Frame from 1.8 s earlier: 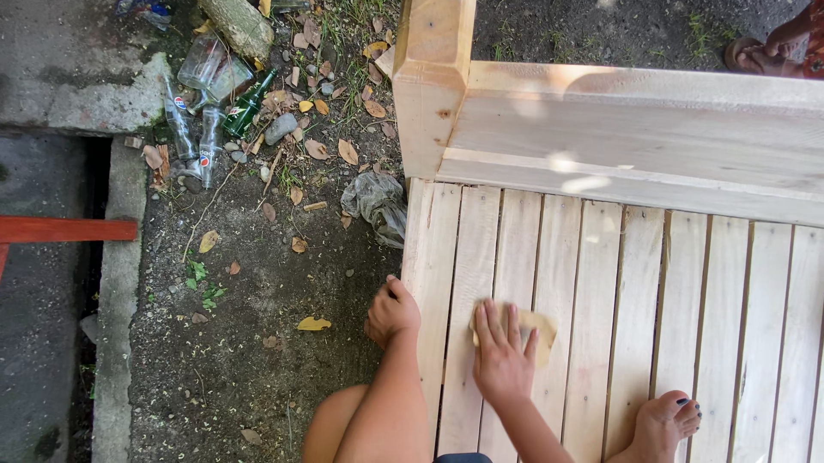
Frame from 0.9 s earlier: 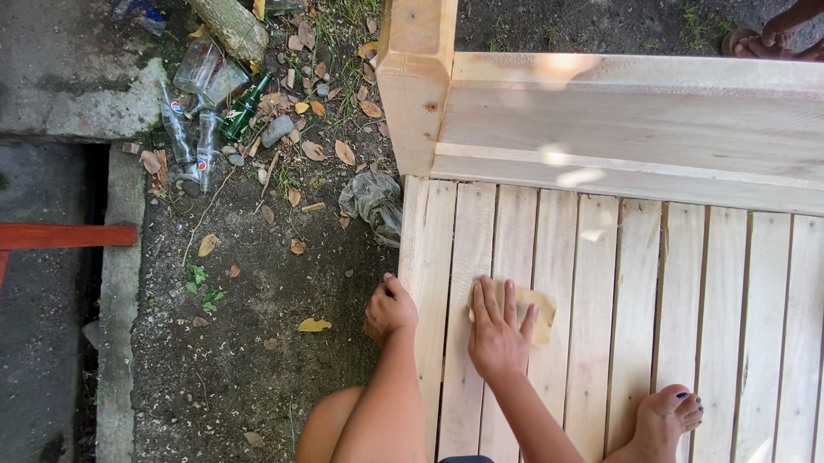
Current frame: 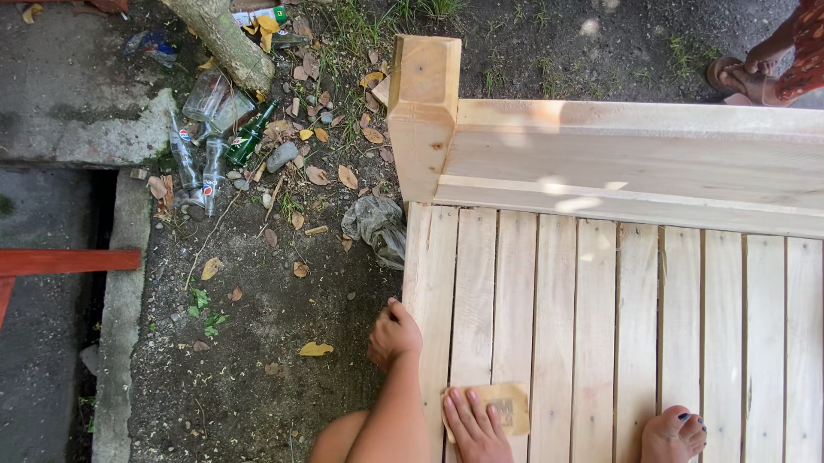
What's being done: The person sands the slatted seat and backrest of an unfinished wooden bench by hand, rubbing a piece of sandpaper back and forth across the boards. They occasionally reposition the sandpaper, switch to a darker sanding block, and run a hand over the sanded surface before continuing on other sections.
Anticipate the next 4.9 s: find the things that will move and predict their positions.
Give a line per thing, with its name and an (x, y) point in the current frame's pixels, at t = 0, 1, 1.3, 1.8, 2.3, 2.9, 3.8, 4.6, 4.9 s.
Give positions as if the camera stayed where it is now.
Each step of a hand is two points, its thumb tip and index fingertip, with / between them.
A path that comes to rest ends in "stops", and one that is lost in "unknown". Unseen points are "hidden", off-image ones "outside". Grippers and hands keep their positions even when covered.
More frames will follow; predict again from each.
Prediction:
tan-backed black sandpaper sheet: (487, 412) (494, 268) (524, 379) (530, 414) (535, 358) (527, 235) (547, 253) stops
left hand: (389, 300)/(407, 323) (388, 301)/(407, 320) (391, 300)/(407, 318) (389, 300)/(401, 311) (382, 297)/(393, 307) (378, 295)/(390, 309) (440, 266)/(431, 250) (464, 214)/(445, 214) (458, 213)/(458, 215)
right hand: (449, 421)/(439, 379) (463, 288)/(456, 248) (492, 393)/(486, 351) (490, 408)/(497, 366) (498, 357)/(496, 310) (483, 247)/(487, 206) (515, 272)/(512, 232) stops

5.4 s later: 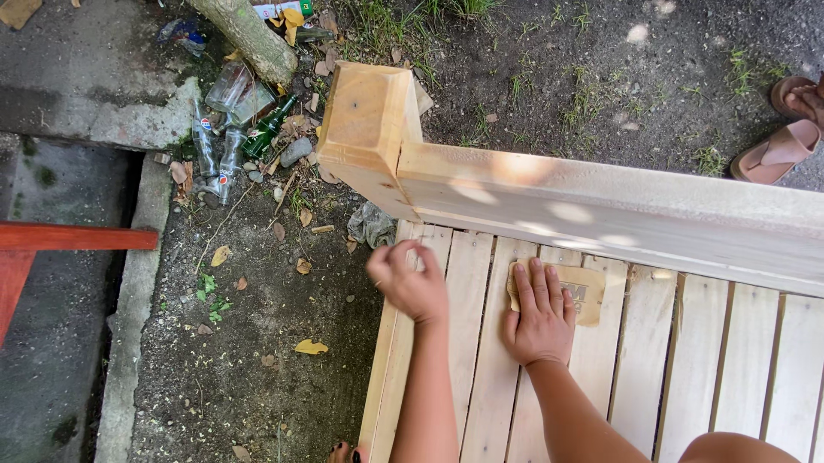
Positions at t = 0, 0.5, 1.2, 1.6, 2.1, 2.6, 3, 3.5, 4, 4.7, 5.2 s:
tan-backed black sandpaper sheet: (556, 293) (556, 293) (556, 293) (556, 292) (546, 369) (527, 394) (521, 334) (505, 297) (508, 328) (535, 406) (570, 426)
left hand: (414, 247)/(409, 247) (452, 253)/(453, 248) (462, 245)/(458, 247) (453, 303)/(442, 269) (458, 301)/(453, 264) (457, 301)/(452, 264) (437, 319)/(420, 285) (435, 364)/(418, 331) (434, 361)/(418, 327) (451, 332)/(438, 303) (471, 323)/(465, 291)
right hand: (516, 309)/(520, 264) (516, 310)/(520, 265) (514, 311)/(520, 266) (516, 313)/(520, 268) (507, 365)/(517, 324) (488, 392)/(493, 346) (482, 348)/(486, 302) (471, 311)/(470, 272) (474, 344)/(469, 302) (496, 408)/(501, 362) (520, 405)/(545, 367)

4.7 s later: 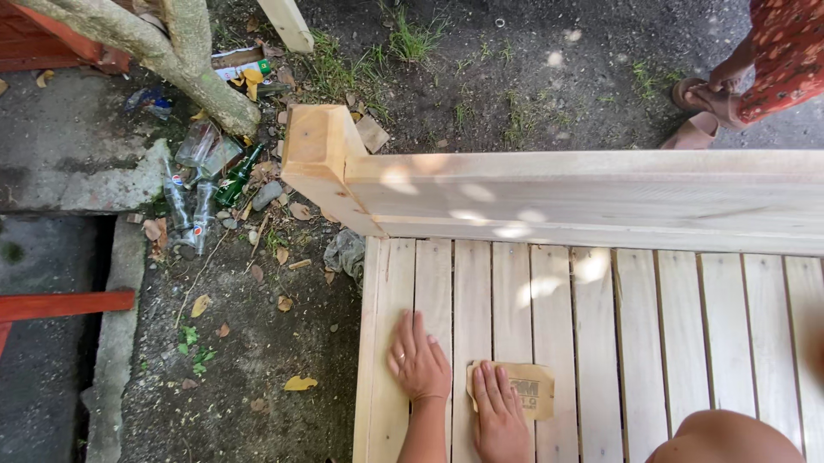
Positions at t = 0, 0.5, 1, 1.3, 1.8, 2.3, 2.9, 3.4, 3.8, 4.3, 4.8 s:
tan-backed black sandpaper sheet: (511, 388) (544, 401) (552, 304) (617, 360) (634, 314) (619, 315) (615, 315) (617, 315) stops
left hand: (429, 336)/(414, 311) (445, 324)/(435, 295) (446, 327)/(436, 298) (446, 316)/(435, 287) (440, 306)/(425, 278) (554, 278)/(546, 267) (555, 254)/(550, 259) (519, 255)/(514, 251) (517, 248)/(505, 242) (517, 241)/(513, 246) (415, 273)/(411, 272)
right hand: (478, 397)/(476, 353) (499, 390)/(515, 351) (522, 327)/(513, 287) (598, 389)/(570, 353) (594, 307)/(606, 276) (578, 314)/(593, 282) (573, 316)/(589, 282) (574, 313)/(590, 281) stops

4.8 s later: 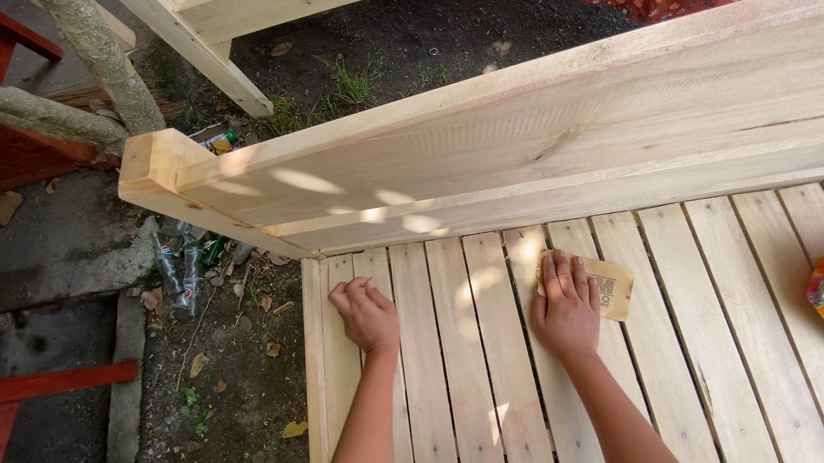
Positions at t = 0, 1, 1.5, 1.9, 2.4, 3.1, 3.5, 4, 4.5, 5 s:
tan-backed black sandpaper sheet: (585, 286) (490, 312) (482, 289) (471, 282) (464, 259) (495, 286) (489, 288) (485, 259) (485, 257) (505, 252)
left hand: (368, 286)/(365, 287) (423, 320)/(404, 292) (429, 325)/(405, 296) (426, 323)/(403, 295) (425, 323)/(402, 294) (432, 332)/(404, 296) (443, 335)/(401, 293) stops
right hand: (542, 294)/(550, 258) (462, 325)/(449, 289) (450, 315)/(443, 272) (435, 310)/(436, 266) (443, 294)/(433, 258) (465, 298)/(457, 265) (459, 297)/(451, 264) (463, 287)/(450, 255) (460, 292)/(453, 256) (474, 270)/(466, 238)

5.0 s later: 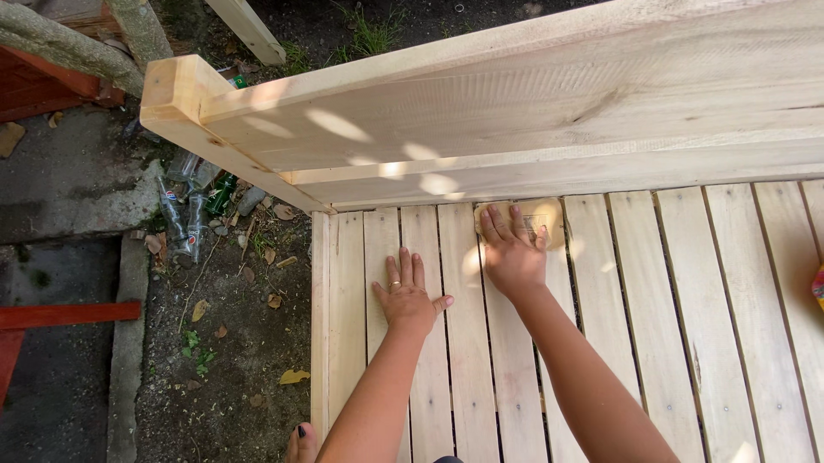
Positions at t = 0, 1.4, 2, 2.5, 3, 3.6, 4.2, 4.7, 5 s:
tan-backed black sandpaper sheet: (520, 225) (633, 294) (598, 352) (593, 350) (567, 343) (552, 322) (551, 374) (551, 362) (548, 369)
left hand: (453, 300)/(415, 254) (566, 290)/(561, 273) (519, 323)/(516, 290) (517, 320)/(516, 291) (518, 318)/(514, 285) (514, 323)/(510, 288) stops
right hand: (486, 241)/(482, 208) (601, 309)/(605, 308) (585, 352)/(589, 362) (587, 351)/(590, 339) (573, 356)/(586, 319) (565, 350)/(567, 313) (567, 380)/(572, 342) (566, 370)/(569, 334) (557, 376)/(571, 340)

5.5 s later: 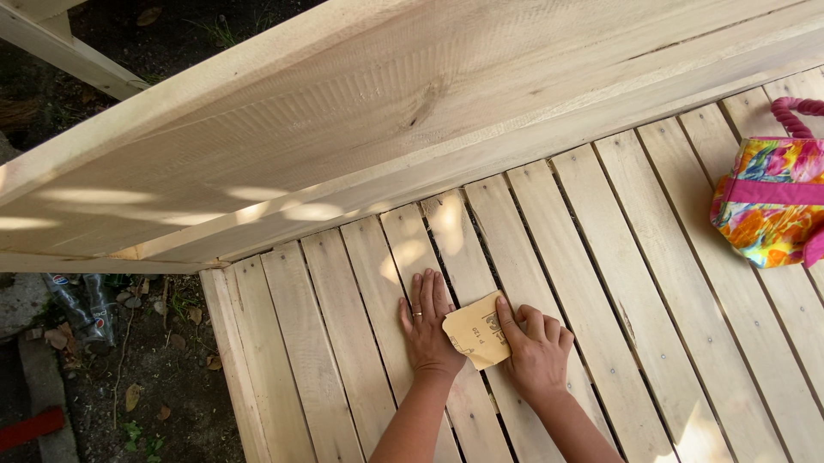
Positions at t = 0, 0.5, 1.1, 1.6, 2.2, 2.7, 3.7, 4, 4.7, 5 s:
tan-backed black sandpaper sheet: (479, 331) (478, 309) (447, 261) (440, 225) (445, 250) (428, 241) (524, 264) (523, 242) (510, 219) (492, 242)
left hand: (454, 311)/(434, 274) (404, 281)/(383, 249) (407, 287)/(387, 253) (405, 286)/(386, 251) (407, 285)/(387, 249) (410, 281)/(392, 243) (491, 293)/(498, 291) (448, 273)/(442, 265) (439, 243)/(435, 246) (430, 226)/(427, 228)
right hand: (499, 325)/(495, 285) (491, 322)/(495, 279) (474, 276)/(471, 233) (471, 258)/(460, 221) (473, 258)/(461, 224) (456, 250)/(438, 217) (501, 301)/(501, 286) (503, 265)/(503, 269) (485, 238)/(482, 239) (477, 256)/(479, 254)

